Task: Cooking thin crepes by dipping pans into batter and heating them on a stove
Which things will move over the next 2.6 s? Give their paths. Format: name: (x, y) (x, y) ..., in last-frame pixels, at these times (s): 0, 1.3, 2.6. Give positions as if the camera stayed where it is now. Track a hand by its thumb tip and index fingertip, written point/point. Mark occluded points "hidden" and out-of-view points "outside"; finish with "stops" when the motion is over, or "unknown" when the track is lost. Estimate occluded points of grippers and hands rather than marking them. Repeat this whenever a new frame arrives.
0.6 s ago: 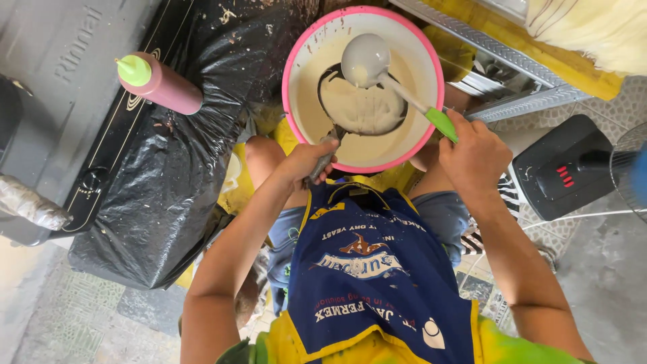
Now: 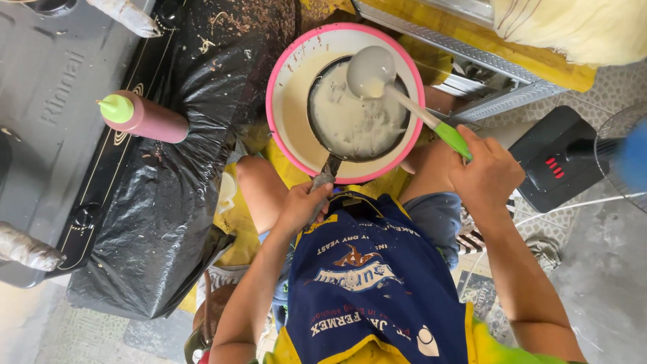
small black crepe pan: (357, 111) (337, 120) (257, 22)
ladle with green handle: (404, 100) (388, 143) (348, 151)
crepe pan with wrapped handle: (116, 10) (116, 10) outside
left hand: (331, 185)/(329, 195) (288, 180)/(279, 175) (261, 124)/(271, 133)
right hand: (462, 148)/(461, 128) (416, 164)/(411, 152) outside

